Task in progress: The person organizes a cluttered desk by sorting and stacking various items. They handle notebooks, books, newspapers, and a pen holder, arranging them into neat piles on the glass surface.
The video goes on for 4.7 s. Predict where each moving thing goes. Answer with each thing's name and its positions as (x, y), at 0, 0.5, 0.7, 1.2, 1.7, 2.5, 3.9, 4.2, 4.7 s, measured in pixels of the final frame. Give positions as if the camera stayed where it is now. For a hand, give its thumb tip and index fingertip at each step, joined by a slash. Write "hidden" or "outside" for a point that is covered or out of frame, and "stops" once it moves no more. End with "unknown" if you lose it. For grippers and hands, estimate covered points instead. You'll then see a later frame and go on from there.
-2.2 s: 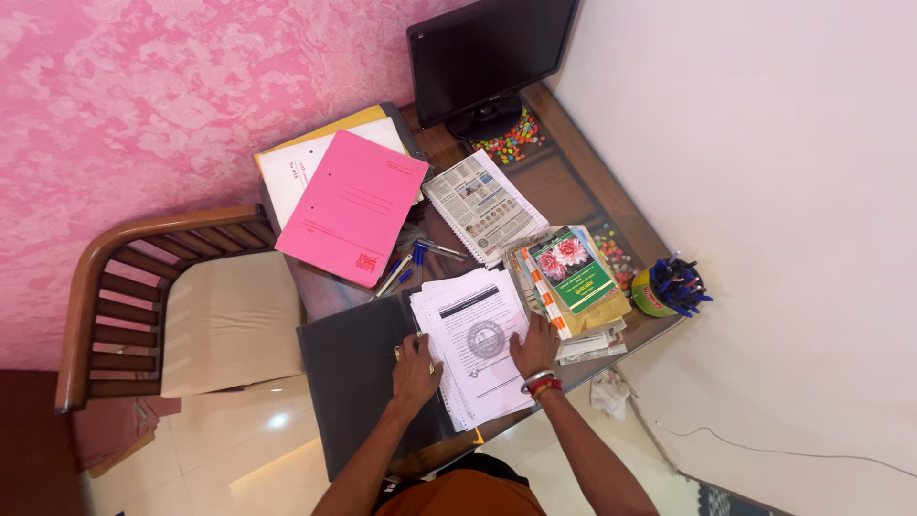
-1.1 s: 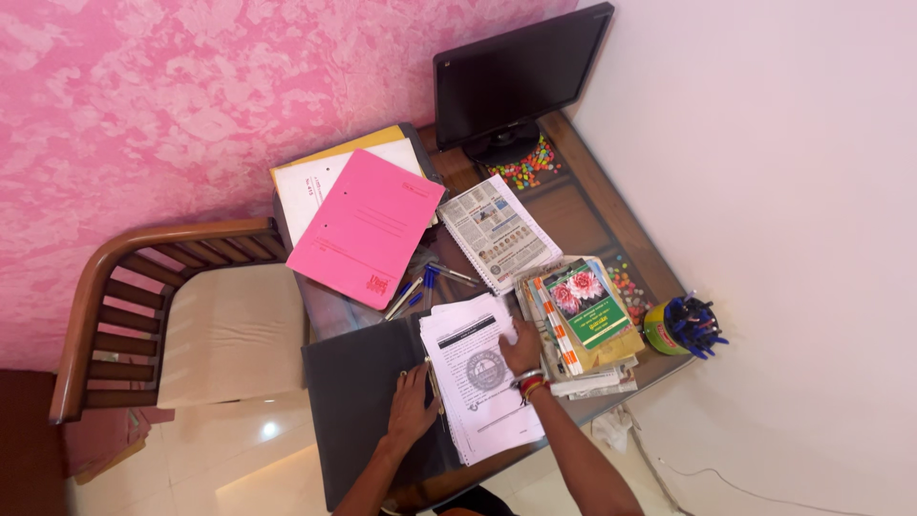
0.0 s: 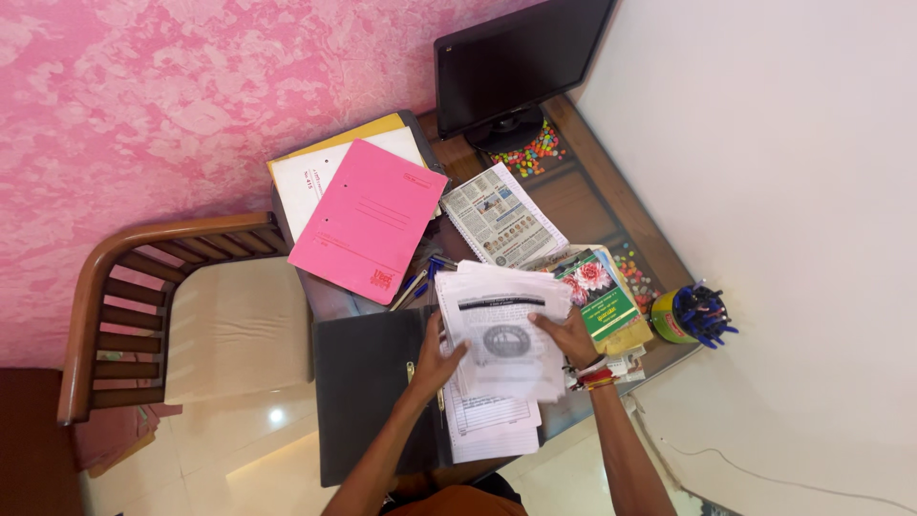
stack of printed papers: (504, 331) (500, 331) (505, 354) (507, 353) (504, 376) (473, 379) hidden hidden hidden
white file folder with black lining: (394, 391) (394, 391) (394, 391) (394, 391) (394, 391) (398, 393) (472, 381) (459, 357) (389, 264)
left hand: (467, 343)/(444, 309) (452, 333)/(432, 307) (463, 352)/(454, 324) (469, 342)/(451, 319) (457, 353)/(436, 334) (341, 392)/(304, 381) (437, 386)/(406, 358) (423, 372)/(418, 346) (319, 296)/(326, 291)
right hand: (532, 318)/(532, 299) (535, 343)/(537, 329) (534, 367)/(541, 345) (531, 363)/(543, 335) (543, 362)/(553, 341) (506, 379)/(523, 355) (512, 372)/(513, 353) (511, 357)/(500, 347) (424, 269)/(425, 256)

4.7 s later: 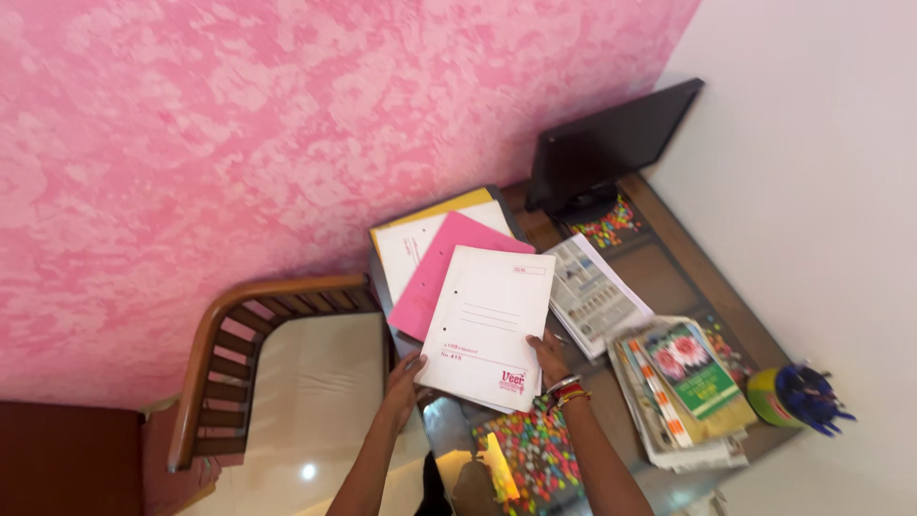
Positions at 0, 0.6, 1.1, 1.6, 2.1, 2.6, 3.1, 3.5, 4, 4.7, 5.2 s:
white file folder with black lining: (486, 327) (449, 276) (439, 245) stops
yellow-green pen holder full of pens: (792, 397) (792, 397) (792, 397) (792, 397) (792, 397) (792, 397) (807, 360) (809, 356) (615, 396) (526, 423) (523, 419)
pink pencil: hidden (578, 406) (578, 406) (587, 410) (599, 410) (716, 401) (693, 361) (635, 358) (528, 366) (527, 376) hidden
left hand: (426, 358)/(426, 352) (413, 314)/(414, 317) (391, 294)/(380, 290) (494, 388)/(493, 370) (595, 412)/(595, 411) (689, 392)/(689, 393) (681, 369)/(681, 360) (626, 368)/(625, 360) (529, 375)/(527, 370) (525, 385)/(528, 377) (489, 379)/(486, 366)
right hand: (524, 332)/(522, 319) (473, 307)/(483, 300) (506, 343)/(510, 332) (582, 416)/(589, 423) (595, 427)/(593, 422) (782, 426)/(807, 432) (790, 361)/(848, 371) (785, 358)/(852, 362) (591, 406)/(644, 400) (497, 436)/(548, 421) (585, 399)/(592, 388)

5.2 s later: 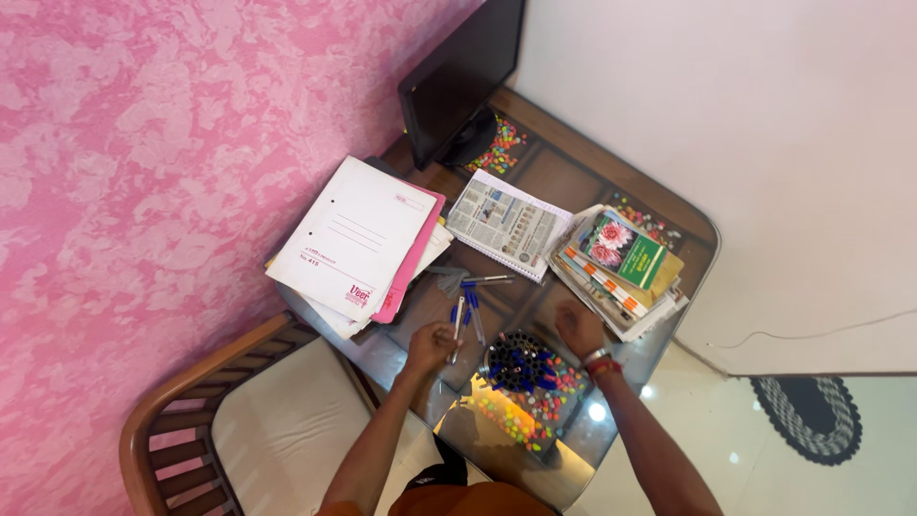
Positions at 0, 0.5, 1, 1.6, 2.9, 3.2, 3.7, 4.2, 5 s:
white pen: (457, 328) (457, 328) (457, 328) (457, 328) (448, 314) (449, 314) (443, 308) (455, 319) (451, 323)
clear pen with blue cap: (483, 280) (470, 289) (530, 275) (536, 309) hidden hidden hidden hidden hidden
clear pen with blue cap: (451, 322) (444, 332) (409, 340) (484, 323) hidden hidden hidden hidden hidden
clear pen with blue cap: (477, 314) (477, 314) (477, 314) (477, 314) (477, 314) (467, 312) (466, 312) (471, 288) (518, 309)
left hand: (463, 342)/(455, 332) (446, 349)/(439, 351) (429, 353)/(418, 357) (508, 335)/(503, 329) (462, 331)/(457, 327) (470, 327)/(460, 325) (461, 323)/(451, 328) (476, 346)/(468, 340) (489, 361)/(486, 351)
right hand: (556, 317)/(557, 304) (474, 295)/(471, 287) (522, 287)/(531, 281) (536, 322)/(540, 315) (457, 315)/(476, 307) (461, 312)/(470, 315) (461, 309)/(477, 313) (467, 281)/(472, 282) (528, 309)/(526, 299)

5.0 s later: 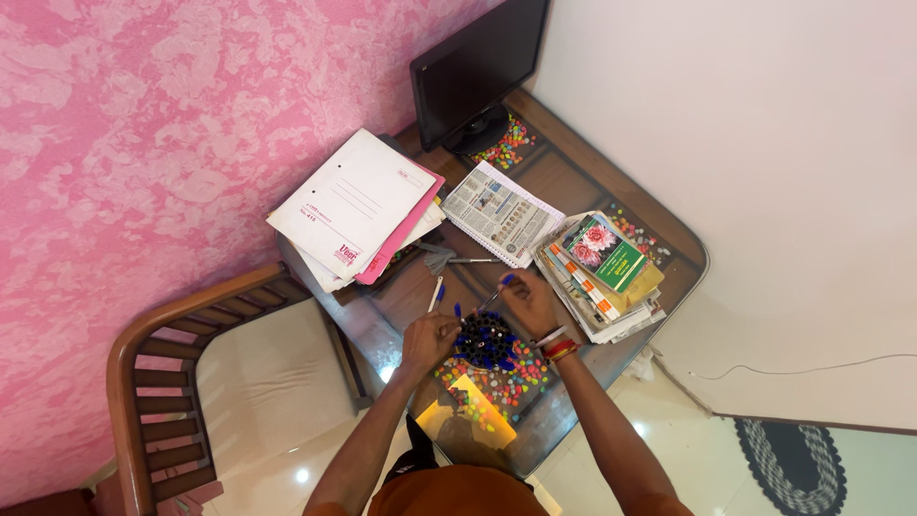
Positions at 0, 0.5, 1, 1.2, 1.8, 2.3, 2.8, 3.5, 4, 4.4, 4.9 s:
white pen: (434, 297) (434, 297) (434, 292) (434, 296) (429, 293) (435, 326) (456, 339) (463, 343) hidden hidden hidden
silver pen: (471, 261) (471, 261) (467, 256) (467, 266) (510, 269) (532, 313) (505, 329) hidden hidden hidden hidden
clear pen with blue cap: (497, 292) (483, 306) hidden hidden hidden hidden hidden hidden hidden hidden hidden
clear pen with blue cap: (441, 297) (441, 297) (441, 297) (441, 297) (441, 297) (441, 297) (441, 297) (441, 297) (440, 300) (462, 280) (481, 308)
left hand: (458, 332)/(457, 323) (447, 337)/(453, 326) (435, 318)/(421, 310) (436, 317)/(423, 313) (439, 311)/(436, 301) (456, 329)/(454, 324) (464, 345)/(462, 336) (468, 353)/(461, 329) (429, 325)/(422, 318) (447, 301)/(445, 299) (473, 311)/(468, 299)
right hand: (501, 288)/(502, 280) (476, 313)/(476, 300) (476, 263)/(475, 252) (469, 263)/(468, 250) (506, 265)/(517, 256) (532, 316)/(542, 310) (507, 345)/(513, 328) (497, 328)/(502, 308) (486, 284)/(485, 277) (503, 291)/(502, 287) (508, 309)/(509, 308)

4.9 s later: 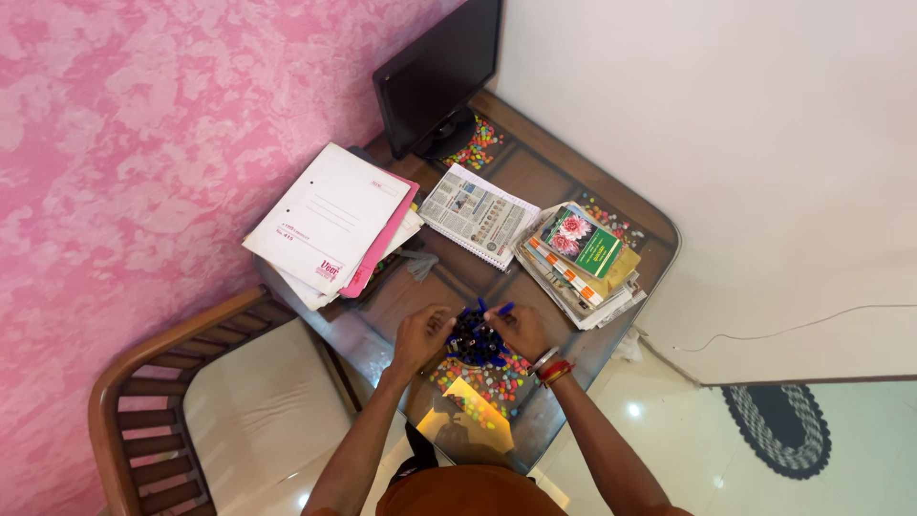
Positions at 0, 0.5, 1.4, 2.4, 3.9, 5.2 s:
yellow-green pen holder full of pens: (476, 337) (476, 337) (468, 328) (455, 296) stops
spiral notebook with newspaper on top: (479, 215) (479, 215) (479, 215) (472, 220) (481, 173) (497, 385)
left hand: (454, 321)/(448, 309) (438, 336)/(434, 329) (458, 331)/(436, 316) (420, 316)/(399, 300) (495, 240)/(479, 246) (469, 381)/(454, 361)
right hand: (488, 316)/(489, 315) (464, 333)/(474, 314) (479, 335)/(481, 311) (481, 262)/(485, 244) (526, 163)/(516, 154) (536, 383)/(543, 377)

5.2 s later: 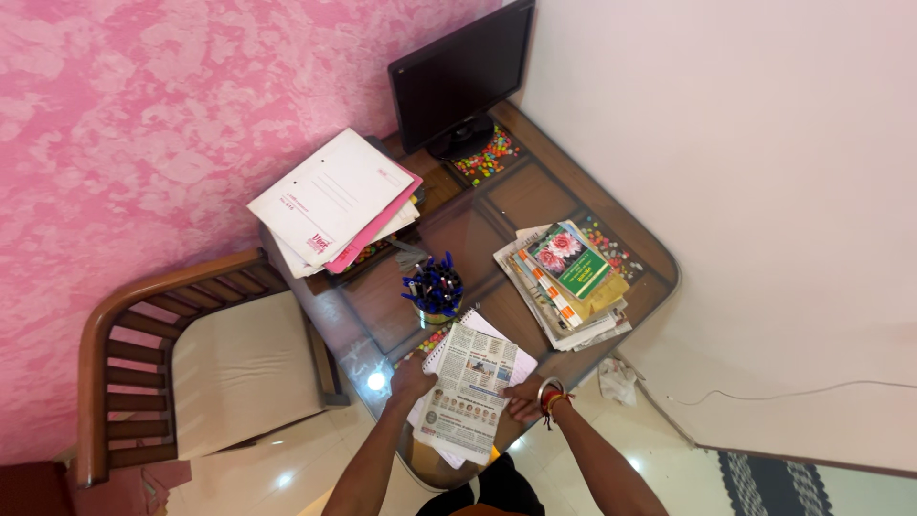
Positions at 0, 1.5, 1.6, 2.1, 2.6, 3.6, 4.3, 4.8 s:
white file folder with black lining: (331, 198) (331, 198) (331, 198) (329, 194) (336, 210) (443, 272) (575, 169) (561, 149)
pink file folder: (374, 229) (374, 229) (374, 229) (371, 232) (386, 158) (338, 196) stops
yellow-green pen holder full of pens: (434, 290) (460, 177) (462, 167) stops
left hand: (434, 378)/(425, 356) (461, 213)/(448, 191) (448, 211)/(437, 191) (321, 231)/(290, 231) (310, 266)/(290, 269) (410, 310)/(415, 305) (558, 197)/(550, 190) (539, 187)/(525, 177)
right hand: (498, 391)/(508, 387) (490, 194)/(487, 187) (479, 205)/(474, 201) (393, 188)/(410, 163) (396, 198)/(398, 195) (495, 269)/(480, 252) (629, 204)/(627, 198) (596, 167)/(595, 161)

